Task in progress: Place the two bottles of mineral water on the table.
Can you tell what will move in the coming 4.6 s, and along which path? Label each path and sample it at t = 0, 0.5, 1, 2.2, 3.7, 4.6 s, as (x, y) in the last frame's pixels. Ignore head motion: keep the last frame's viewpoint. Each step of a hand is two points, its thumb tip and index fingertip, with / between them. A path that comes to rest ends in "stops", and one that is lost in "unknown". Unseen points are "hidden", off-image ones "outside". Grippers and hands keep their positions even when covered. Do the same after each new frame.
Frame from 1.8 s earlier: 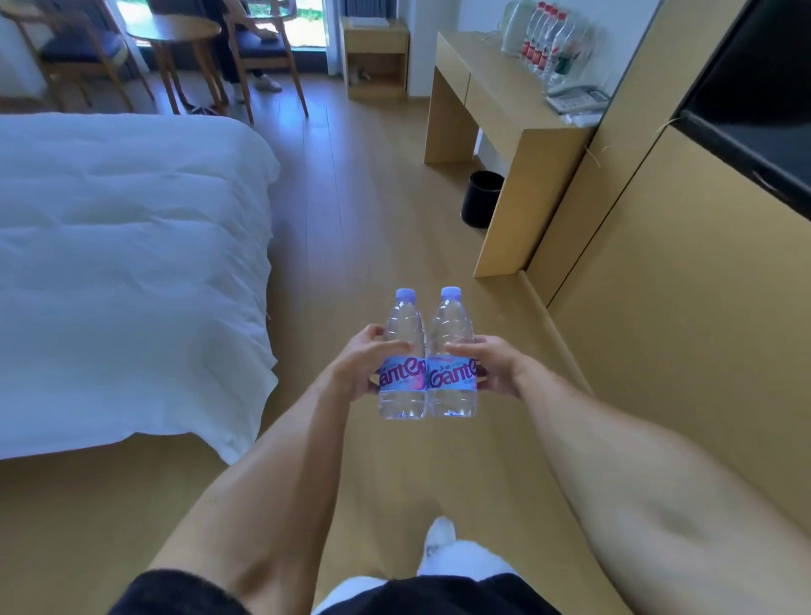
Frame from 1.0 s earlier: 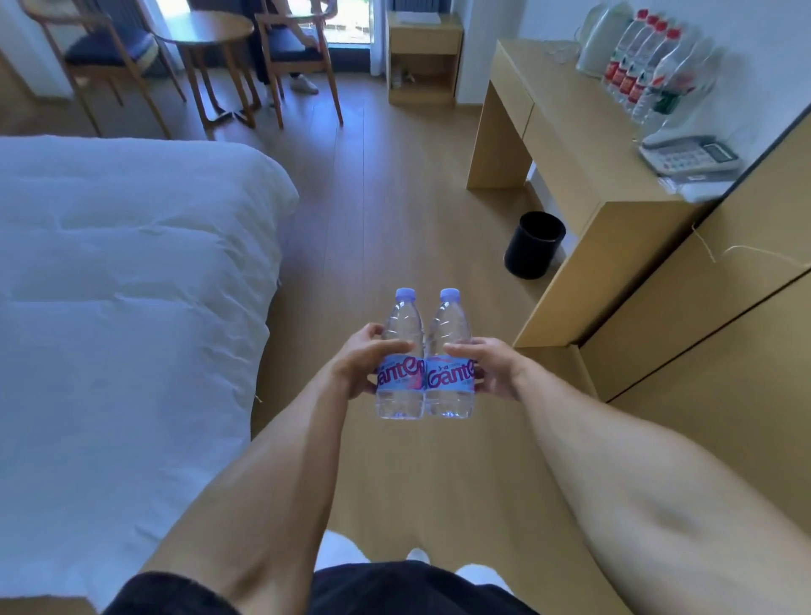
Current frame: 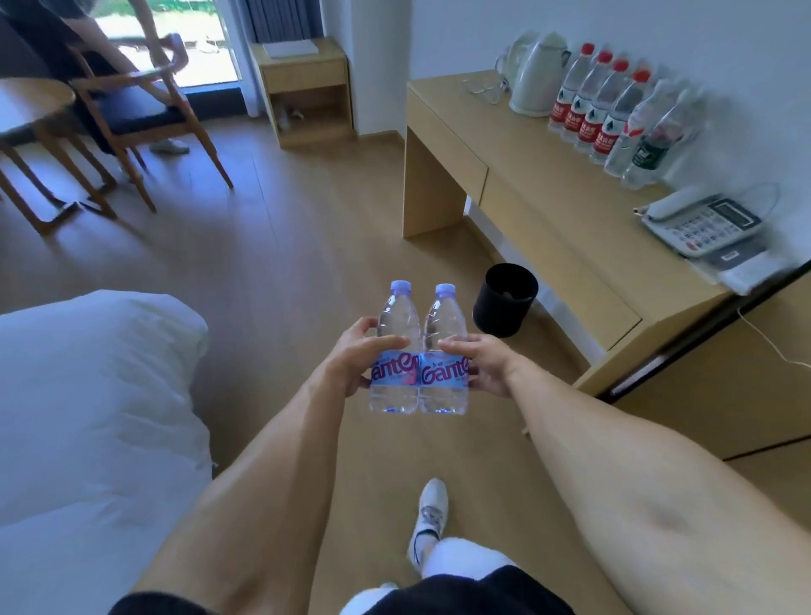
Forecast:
blue-capped Ganten water bottle: (397, 353) (395, 215) (416, 140) (514, 44) (541, 52) (541, 51)
blue-capped Ganten water bottle: (444, 354) (430, 228) (445, 158) (537, 73) (551, 74) (557, 72)
left hand: (408, 345)/(393, 329) (403, 221)/(391, 215) (424, 156)/(417, 153) (525, 83)/(532, 79) (555, 89)/(559, 79) (554, 89)/(557, 79)
right hand: (436, 348)/(439, 345) (422, 225)/(425, 235) (442, 161)/(443, 172) (537, 98)/(553, 97) (559, 100)/(578, 99) (566, 99)/(585, 93)

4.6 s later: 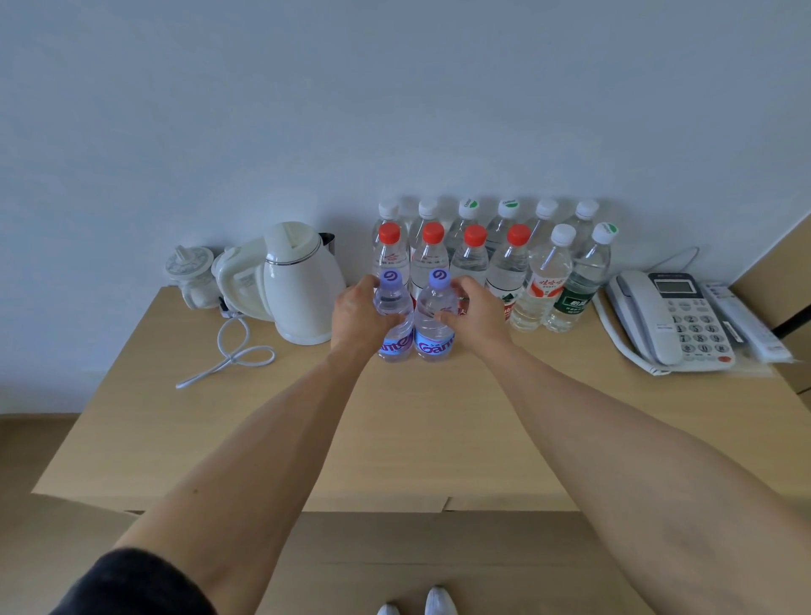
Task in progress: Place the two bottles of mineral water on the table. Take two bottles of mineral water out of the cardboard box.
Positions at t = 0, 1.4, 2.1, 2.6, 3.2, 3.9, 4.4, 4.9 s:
blue-capped Ganten water bottle: (436, 317) (441, 334) (441, 334) (441, 334) hidden hidden hidden hidden
left hand: (403, 313)/(381, 292) (365, 243)/(356, 222) (541, 238)/(532, 218) outside outside outside outside outside
right hand: (438, 315)/(449, 288) (463, 278)/(472, 256) (622, 276)/(646, 268) outside outside outside unknown

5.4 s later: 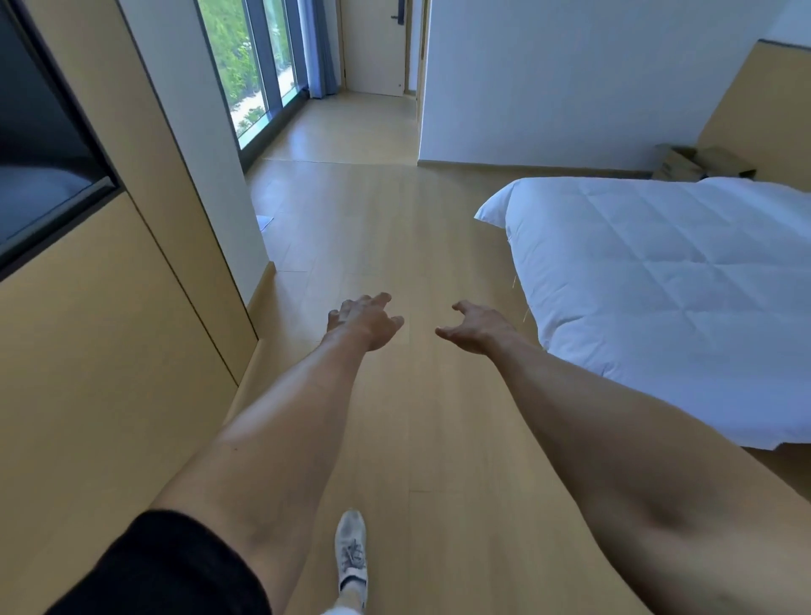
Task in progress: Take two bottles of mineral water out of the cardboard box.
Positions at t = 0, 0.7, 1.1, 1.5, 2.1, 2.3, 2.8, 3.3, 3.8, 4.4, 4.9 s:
left hand: (398, 315)/(387, 297) (402, 193)/(398, 188) (417, 151)/(411, 149) (425, 129)/(420, 128) (430, 104)/(429, 104) (438, 98)/(437, 99) (465, 86)/(464, 85) (497, 83)/(498, 84) (527, 74)/(530, 75) (575, 78)/(580, 79) (610, 82)/(617, 82)
right hand: (435, 327)/(455, 306) (428, 203)/(443, 196) (440, 158)/(451, 156) (445, 137)/(454, 136) (447, 103)/(457, 103) (453, 99)/(463, 99) (475, 89)/(485, 90) (507, 88)/(517, 90) (532, 80)/(544, 82) (578, 85)/(590, 84) (612, 85)/(625, 85)

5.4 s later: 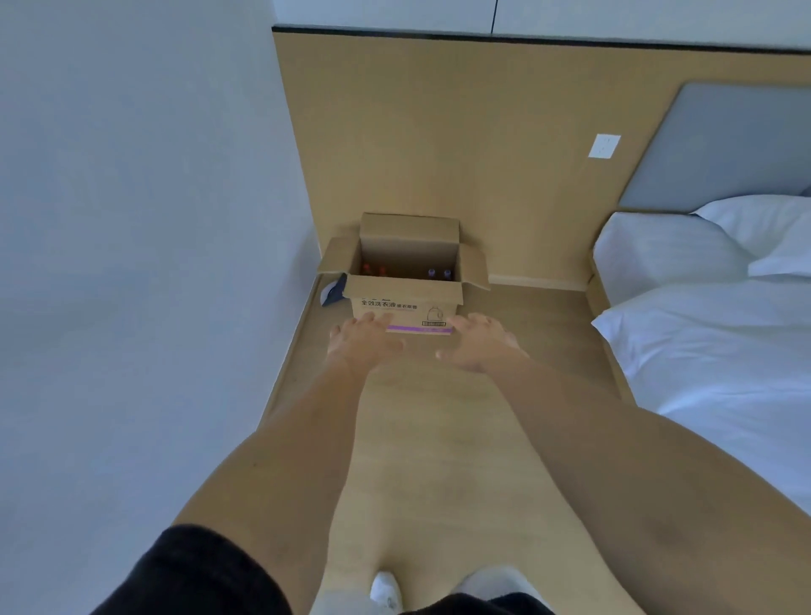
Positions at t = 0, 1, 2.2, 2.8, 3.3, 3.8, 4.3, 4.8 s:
blue-capped Ganten water bottle: (431, 275) (431, 275) (431, 275) (431, 283) (416, 284) (405, 288) (407, 284) (408, 256)
blue-capped Ganten water bottle: (447, 275) (447, 275) (447, 275) (445, 283) (445, 284) (430, 288) (426, 290) (424, 264)
left hand: (395, 341)/(389, 318) (404, 203)/(399, 194) (416, 268)/(411, 260) (435, 290)/(427, 286) (418, 291)/(411, 287) (407, 297)/(402, 289) (407, 295)/(405, 288) (409, 260)/(410, 261)
right hand: (436, 352)/(452, 317) (429, 213)/(442, 206) (432, 268)/(446, 272) (439, 285)/(451, 285) (439, 280)/(450, 286) (425, 290)/(435, 285) (422, 292)/(430, 288) (422, 256)/(424, 263)

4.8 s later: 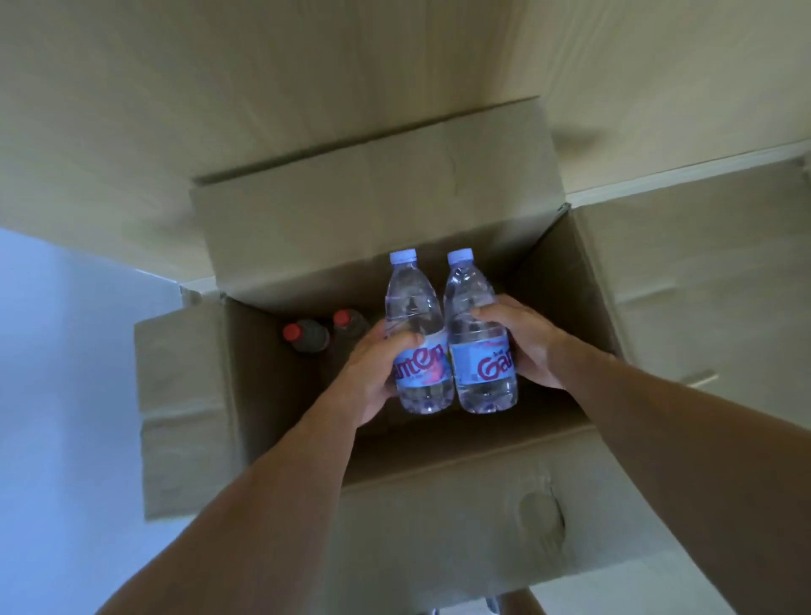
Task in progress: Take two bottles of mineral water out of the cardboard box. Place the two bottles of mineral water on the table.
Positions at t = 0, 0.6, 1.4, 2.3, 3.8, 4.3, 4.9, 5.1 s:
blue-capped Ganten water bottle: (417, 337) (461, 141) hidden hidden hidden hidden hidden hidden
blue-capped Ganten water bottle: (478, 337) (646, 177) hidden hidden hidden hidden hidden hidden
left hand: (423, 345)/(423, 324) (500, 121)/(449, 122) unknown
right hand: (467, 320)/(467, 311) (681, 21)/(581, 110) unknown

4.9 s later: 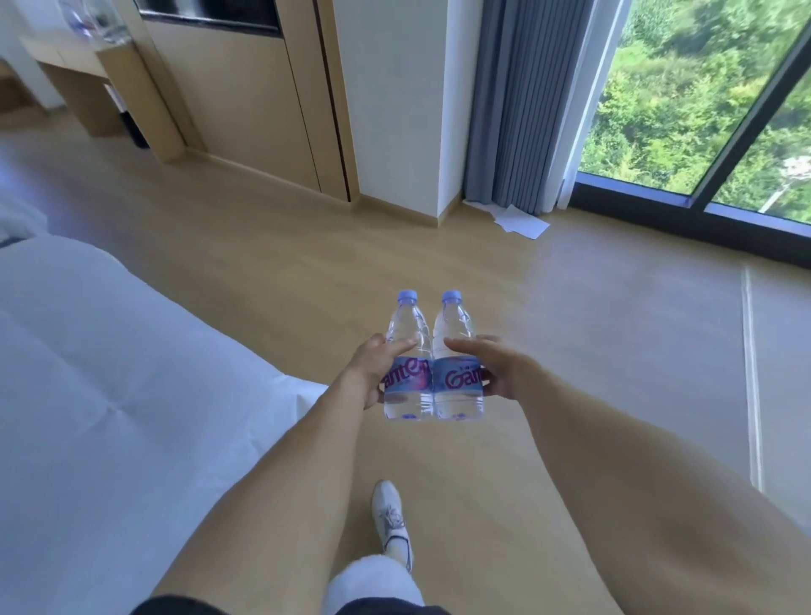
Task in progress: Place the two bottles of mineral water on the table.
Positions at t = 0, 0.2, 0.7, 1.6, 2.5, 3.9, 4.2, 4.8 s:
blue-capped Ganten water bottle: (408, 360) (381, 310) (314, 210) (248, 137) (150, 112) (54, 75) (43, 74) (34, 70)
blue-capped Ganten water bottle: (456, 360) (423, 308) (348, 207) (270, 136) (173, 111) (73, 72) (61, 71) (50, 67)
left hand: (422, 335)/(410, 345) (392, 287)/(383, 297) (321, 195)/(311, 201) (250, 123)/(244, 138) (150, 99)/(149, 113) (53, 65)/(53, 73) (42, 65)/(42, 72) (33, 62)/(33, 69)
right hand: (441, 344)/(449, 350) (408, 295)/(417, 301) (335, 197)/(346, 203) (263, 130)/(266, 136) (162, 104)/(169, 112) (64, 68)/(71, 73) (52, 66)/(58, 71) (41, 63)/(47, 68)

